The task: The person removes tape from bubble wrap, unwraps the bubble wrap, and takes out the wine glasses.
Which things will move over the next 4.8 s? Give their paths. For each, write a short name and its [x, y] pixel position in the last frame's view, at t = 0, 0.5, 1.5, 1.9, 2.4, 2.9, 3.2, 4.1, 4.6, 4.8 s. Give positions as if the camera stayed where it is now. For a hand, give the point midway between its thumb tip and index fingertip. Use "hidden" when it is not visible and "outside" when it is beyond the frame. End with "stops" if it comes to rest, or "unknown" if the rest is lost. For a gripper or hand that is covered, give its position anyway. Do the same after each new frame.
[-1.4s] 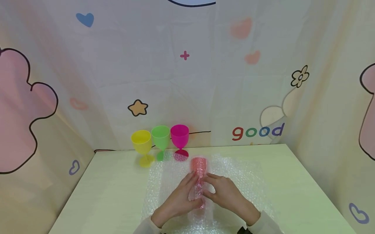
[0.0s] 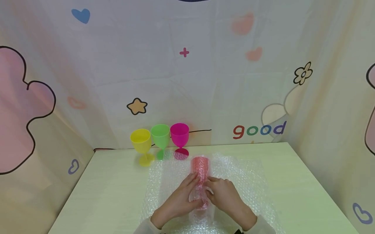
left hand: [202, 183] [201, 182] [200, 181] [200, 181] [201, 181] [206, 177] [209, 177] [206, 179] [207, 178] [211, 177]
right hand: [206, 183] [209, 185] [207, 182] [212, 180] [217, 180] [212, 179] [213, 179] [221, 181] [218, 179] [216, 177]

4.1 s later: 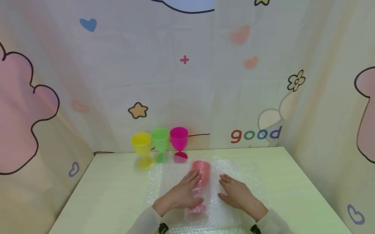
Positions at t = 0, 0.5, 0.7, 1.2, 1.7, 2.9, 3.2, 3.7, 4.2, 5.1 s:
red plastic wine glass: [199, 185] [200, 184] [199, 184] [200, 184] hidden [198, 184] [195, 184] [193, 184] stops
left hand: [204, 181] [205, 180] [210, 179] [212, 183] unknown

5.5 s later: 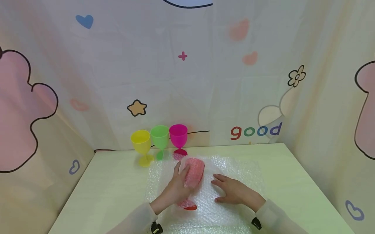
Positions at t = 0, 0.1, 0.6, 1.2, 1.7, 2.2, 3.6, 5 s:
red plastic wine glass: [192, 181] [193, 183] [193, 184] [190, 184] [189, 184] [186, 185] [178, 183] [159, 183]
clear bubble wrap sheet: [205, 191] [205, 191] [205, 191] [204, 191] [204, 191] [203, 191] [200, 191] [193, 192]
left hand: [194, 171] [195, 173] [206, 176] [197, 176] [202, 177] [199, 178] [181, 173] [157, 182]

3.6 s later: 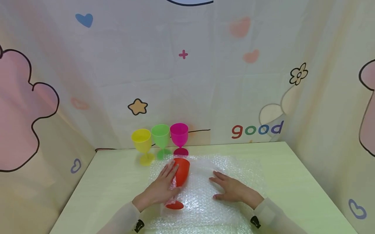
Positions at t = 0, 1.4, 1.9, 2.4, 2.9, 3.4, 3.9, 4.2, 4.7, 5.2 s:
red plastic wine glass: [179, 181] [160, 181] [160, 181] [160, 181] [161, 181] [162, 182] [161, 180] [159, 174] [148, 161] [136, 153]
clear bubble wrap sheet: [201, 190] [194, 191] stops
left hand: [182, 172] [158, 181] [155, 182] [158, 181] [165, 191] [166, 193] [166, 192] [164, 188] [156, 176] [146, 167]

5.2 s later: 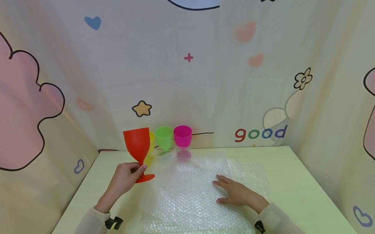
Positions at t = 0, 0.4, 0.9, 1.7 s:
red plastic wine glass: [139, 154] [131, 150] [126, 151] hidden
left hand: [150, 169] [144, 164] [140, 162] unknown

